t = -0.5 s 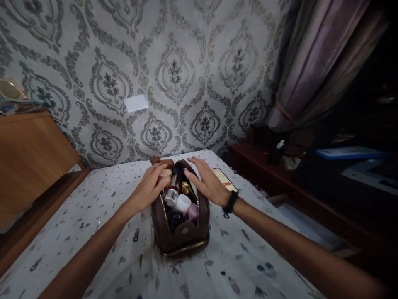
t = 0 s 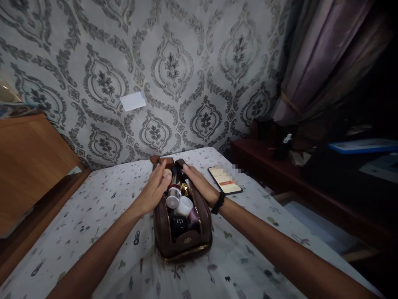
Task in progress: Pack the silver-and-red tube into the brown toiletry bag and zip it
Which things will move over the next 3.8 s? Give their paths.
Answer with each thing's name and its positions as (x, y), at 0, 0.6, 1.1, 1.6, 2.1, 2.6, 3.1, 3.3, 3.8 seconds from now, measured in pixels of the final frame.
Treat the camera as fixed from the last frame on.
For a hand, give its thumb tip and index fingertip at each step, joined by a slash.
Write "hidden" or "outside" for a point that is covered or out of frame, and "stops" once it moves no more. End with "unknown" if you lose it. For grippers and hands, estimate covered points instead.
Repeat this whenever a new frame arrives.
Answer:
silver-and-red tube: (175, 190) (172, 195) (169, 196) (177, 178) (175, 183) (177, 182) (177, 184) (178, 184) (175, 181)
small white-lidded jar: (185, 205) (185, 205) (185, 205) (185, 205) (185, 205) (185, 205) (185, 205) (180, 206) (168, 205)
left hand: (169, 174)/(166, 160) (167, 173)/(168, 163) (165, 172)/(168, 166) (163, 172)/(167, 164) (160, 171)/(164, 162) (161, 155)/(168, 163) (167, 159)/(174, 165) (166, 159)/(174, 165) (167, 162)/(173, 166)
right hand: (183, 164)/(175, 164) (160, 214)/(168, 194) (171, 206)/(165, 194) (183, 185)/(183, 182) (181, 189)/(180, 188) (182, 171)/(177, 162) (186, 190)/(175, 182) (192, 210)/(173, 199) (178, 208)/(166, 194)

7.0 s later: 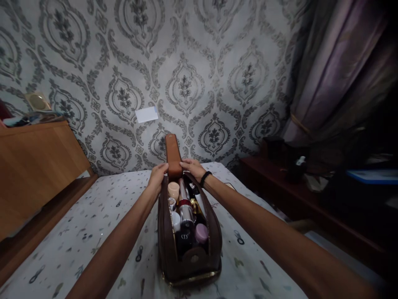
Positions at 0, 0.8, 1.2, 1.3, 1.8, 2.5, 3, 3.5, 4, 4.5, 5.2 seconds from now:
left hand: (171, 164)/(169, 165) (171, 166)/(170, 165) (173, 174)/(175, 172) (173, 175)/(175, 173) (173, 183)/(175, 177) (177, 194)/(179, 178) (176, 199)/(169, 176) (174, 204)/(169, 183) (174, 205)/(175, 190) (168, 201)/(173, 188) (185, 233)/(172, 196)
right hand: (179, 159)/(177, 160) (178, 167)/(179, 167) (178, 174)/(176, 173) (178, 174)/(176, 174) (180, 183)/(176, 179) (182, 188)/(176, 182) (182, 189)/(178, 180) (181, 188)/(176, 182) (182, 189)/(175, 182) (186, 194)/(183, 180) (203, 210)/(191, 188)

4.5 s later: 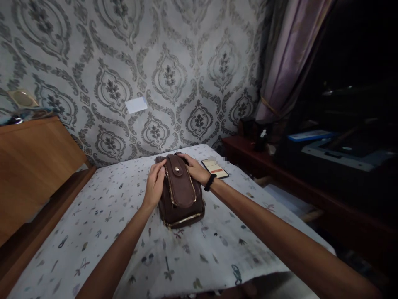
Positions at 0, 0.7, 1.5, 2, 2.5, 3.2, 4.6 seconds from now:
left hand: (164, 168)/(167, 160) (178, 186)/(167, 164) (181, 192)/(167, 167) (174, 194)/(169, 171) (176, 198)/(168, 172) (178, 201)/(169, 172) (155, 158)/(159, 158)
right hand: (177, 164)/(174, 155) (189, 169)/(181, 160) (185, 173)/(183, 159) (183, 173)/(182, 159) (181, 174)/(177, 158) (184, 176)/(179, 163) (173, 154)/(170, 152)

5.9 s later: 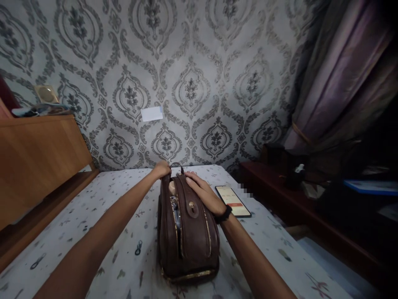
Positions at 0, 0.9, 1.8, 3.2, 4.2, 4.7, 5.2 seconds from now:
right hand: (185, 178)/(180, 173) (186, 179)/(180, 172) (190, 175)/(184, 173) (189, 178)/(184, 175) (186, 185)/(182, 178) (181, 192)/(173, 183) (175, 194)/(171, 186)

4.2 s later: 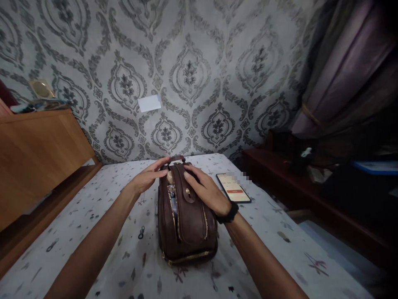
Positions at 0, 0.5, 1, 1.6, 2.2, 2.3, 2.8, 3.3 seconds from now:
left hand: (170, 169)/(172, 158) (171, 168)/(171, 157) (171, 160)/(169, 162) (169, 161)/(169, 164) (182, 160)/(178, 159) (185, 160)/(180, 160) (185, 158)/(180, 160) (190, 161)/(184, 162)
right hand: (184, 172)/(180, 166) (179, 179)/(171, 171) (173, 182)/(169, 175) (173, 183)/(169, 175) (186, 182)/(183, 169) (190, 182)/(188, 170) (191, 184)/(188, 173) (192, 184)/(188, 173)

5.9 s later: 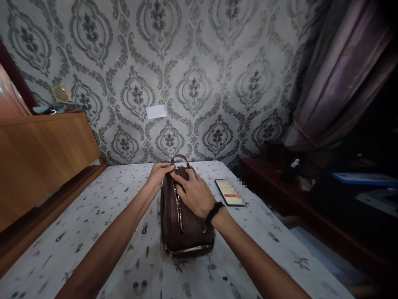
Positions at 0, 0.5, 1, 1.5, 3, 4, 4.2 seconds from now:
left hand: (176, 167)/(173, 168) (174, 164)/(172, 167) (175, 168)/(173, 171) (174, 167)/(171, 170) (180, 173)/(175, 171) (172, 183)/(178, 173) (171, 184)/(177, 172)
right hand: (178, 185)/(171, 173) (174, 183)/(174, 178) (175, 184)/(173, 179) (175, 183)/(174, 179) (191, 181)/(192, 171) (196, 217)/(192, 192) (203, 191)/(202, 177)

